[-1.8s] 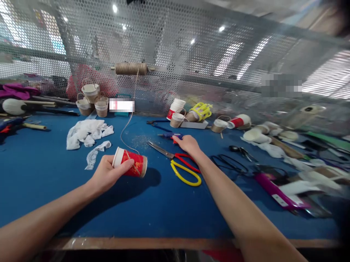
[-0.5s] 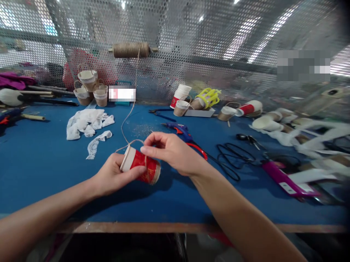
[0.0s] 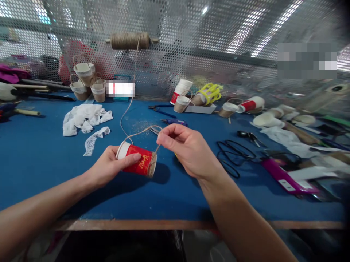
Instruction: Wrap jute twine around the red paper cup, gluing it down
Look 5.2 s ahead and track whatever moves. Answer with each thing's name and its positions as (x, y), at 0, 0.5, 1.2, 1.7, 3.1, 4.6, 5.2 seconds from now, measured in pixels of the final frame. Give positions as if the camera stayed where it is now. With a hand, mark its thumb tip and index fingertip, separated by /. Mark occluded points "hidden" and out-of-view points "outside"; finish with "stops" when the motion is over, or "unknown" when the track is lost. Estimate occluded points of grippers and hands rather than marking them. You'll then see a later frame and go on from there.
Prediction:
red paper cup with twine-wrapped base: (138, 159) (137, 159) (139, 162) (139, 162) (127, 147) (130, 146) (132, 149)
jute twine strand: (140, 132) (140, 133) (141, 133) (140, 135) (121, 125) (119, 125) (124, 125)
left hand: (142, 156)/(140, 159) (143, 154)/(139, 159) (143, 160)/(141, 167) (143, 163)/(137, 173) (132, 136)/(131, 141) (134, 139)/(134, 144) (135, 143)/(140, 143)
right hand: (156, 135)/(160, 137) (158, 137)/(162, 141) (153, 136)/(158, 141) (151, 140)/(155, 144) (148, 139)/(146, 143) (142, 149)/(145, 148) (146, 150)/(150, 151)

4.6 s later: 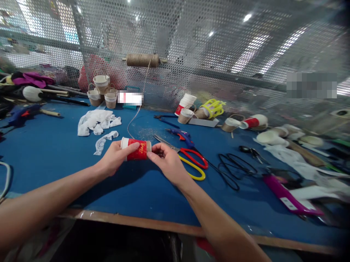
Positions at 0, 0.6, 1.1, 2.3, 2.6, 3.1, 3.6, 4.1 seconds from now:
red paper cup with twine-wrapped base: (137, 149) (138, 152) (139, 151) (144, 163) (143, 166) (143, 169) (144, 171) (145, 183)
jute twine strand: (129, 130) (133, 131) (141, 132) (142, 135) (139, 137) (141, 136) (150, 132) (148, 128)
left hand: (141, 144)/(140, 148) (142, 147)/(146, 148) (144, 153)/(147, 153) (148, 166)/(141, 173) (147, 161)/(137, 170) (148, 159)/(135, 169) (150, 162)/(142, 175) (151, 173)/(145, 186)
right hand: (147, 153)/(150, 153) (150, 154)/(154, 155) (151, 155)/(156, 156) (152, 152)/(138, 152) (150, 152)/(136, 155) (148, 143)/(142, 151) (153, 124)/(152, 126) (150, 111)/(149, 111)

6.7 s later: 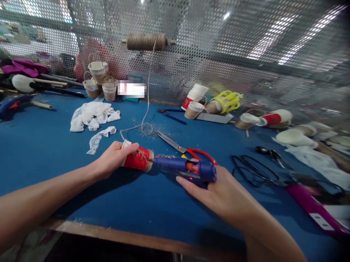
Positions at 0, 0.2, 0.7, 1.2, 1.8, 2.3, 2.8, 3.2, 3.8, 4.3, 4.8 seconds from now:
red paper cup with twine-wrapped base: (138, 156) (138, 156) (138, 155) (139, 157) (138, 155) (138, 155) (139, 159) (138, 157) (137, 154) (138, 156) (132, 151)
blue hot glue gun: (189, 170) (190, 169) (196, 169) (197, 165) (196, 171) (198, 171) (198, 163) (200, 168) (194, 175) (199, 165) (208, 136)
left hand: (142, 144)/(142, 157) (142, 145)/(143, 158) (140, 147)/(141, 161) (140, 152)/(137, 167) (139, 147)/(141, 160) (139, 147)/(137, 162) (139, 154)/(132, 171) (139, 150)/(134, 166) (137, 144)/(139, 157) (139, 149)/(136, 165) (134, 139)/(134, 149)
right hand: (178, 177)/(186, 182) (179, 177)/(188, 182) (181, 178)/(192, 186) (182, 173)/(185, 177) (181, 179)/(189, 185) (181, 178)/(182, 179) (183, 173)/(186, 177) (183, 177)/(186, 180) (180, 182)/(186, 185) (182, 172)/(187, 176) (194, 137)/(197, 143)

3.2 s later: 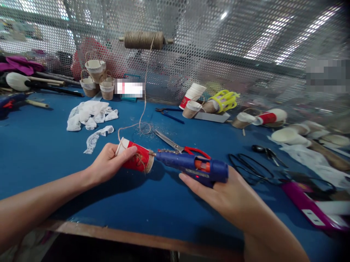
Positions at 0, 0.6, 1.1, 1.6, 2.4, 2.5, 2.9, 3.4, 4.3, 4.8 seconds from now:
red paper cup with twine-wrapped base: (136, 156) (134, 153) (136, 155) (129, 150) (127, 147) (128, 150) (129, 153) (130, 154) (139, 167) (141, 167)
blue hot glue gun: (196, 167) (190, 174) (195, 164) (205, 135) (195, 131) (190, 134) (192, 135) (189, 132) stops
jute twine strand: (141, 127) (141, 126) (141, 126) (141, 127) (141, 125) (141, 126) (140, 126) (141, 128) (149, 123) (142, 130)
left hand: (136, 149)/(131, 165) (135, 143)/(137, 157) (136, 148)/(133, 164) (132, 138)/(132, 148) (128, 132)/(126, 139) (130, 134)/(129, 142) (133, 137)/(132, 146) (133, 137)/(131, 146) (146, 158)/(138, 170) (147, 169)/(146, 173)
right hand: (180, 176)/(183, 179) (177, 180)/(183, 184) (180, 170)/(184, 174) (191, 136)/(194, 142) (192, 134)/(194, 135) (192, 135)/(194, 135) (192, 137)/(194, 139) (190, 119)/(187, 124) (154, 134)/(150, 138) (154, 146)/(147, 154)

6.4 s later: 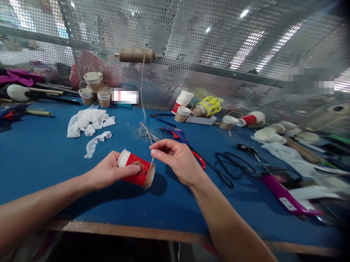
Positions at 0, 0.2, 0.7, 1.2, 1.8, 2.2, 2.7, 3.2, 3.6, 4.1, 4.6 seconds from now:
red paper cup with twine-wrapped base: (137, 169) (136, 170) (136, 169) (136, 170) (130, 157) stops
jute twine strand: (145, 130) (145, 131) (143, 132) (143, 133) (136, 133) stops
left hand: (143, 169)/(140, 173) (143, 171)/(140, 175) (141, 174)/(138, 179) (140, 175)/(140, 177) (136, 152)/(137, 154) (137, 152)/(140, 154) (138, 154)/(141, 155) (137, 157)/(141, 157) (138, 158)/(141, 157) (138, 160)/(140, 161) (138, 165)/(141, 166)
right hand: (150, 152)/(150, 149) (150, 152)/(150, 150) (147, 156)/(147, 153) (146, 157)/(146, 155) (153, 146)/(153, 149) (142, 158)/(148, 155) (144, 159)/(148, 154) (144, 159)/(149, 154) (146, 159)/(149, 154) stops

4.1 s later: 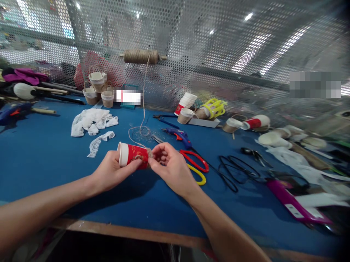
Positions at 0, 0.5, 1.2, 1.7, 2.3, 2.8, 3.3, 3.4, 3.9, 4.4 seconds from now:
red paper cup with twine-wrapped base: (135, 156) (136, 158) (139, 161) (140, 158) (139, 160) (142, 172) (138, 167) (135, 161) (134, 158) (133, 157)
blue hot glue gun: (180, 135) (180, 135) (180, 135) (180, 135) (180, 135) (180, 135) (180, 135) (180, 135) (180, 135) (188, 130)
left hand: (141, 161)/(143, 161) (141, 165)/(144, 167) (141, 170)/(146, 169) (142, 169)/(142, 172) (142, 159)/(144, 159) (148, 172)/(141, 180) (144, 155)/(138, 166) (141, 150)/(136, 160) (138, 148)/(135, 157) (137, 147)/(134, 156)
right hand: (149, 159)/(154, 155) (150, 158)/(155, 154) (151, 154)/(155, 152) (154, 143)/(143, 152) (151, 145)/(148, 151) (149, 148)/(137, 153) (169, 129)/(162, 132) (177, 126)/(175, 128) (183, 130)/(183, 130) (179, 141)/(181, 141)

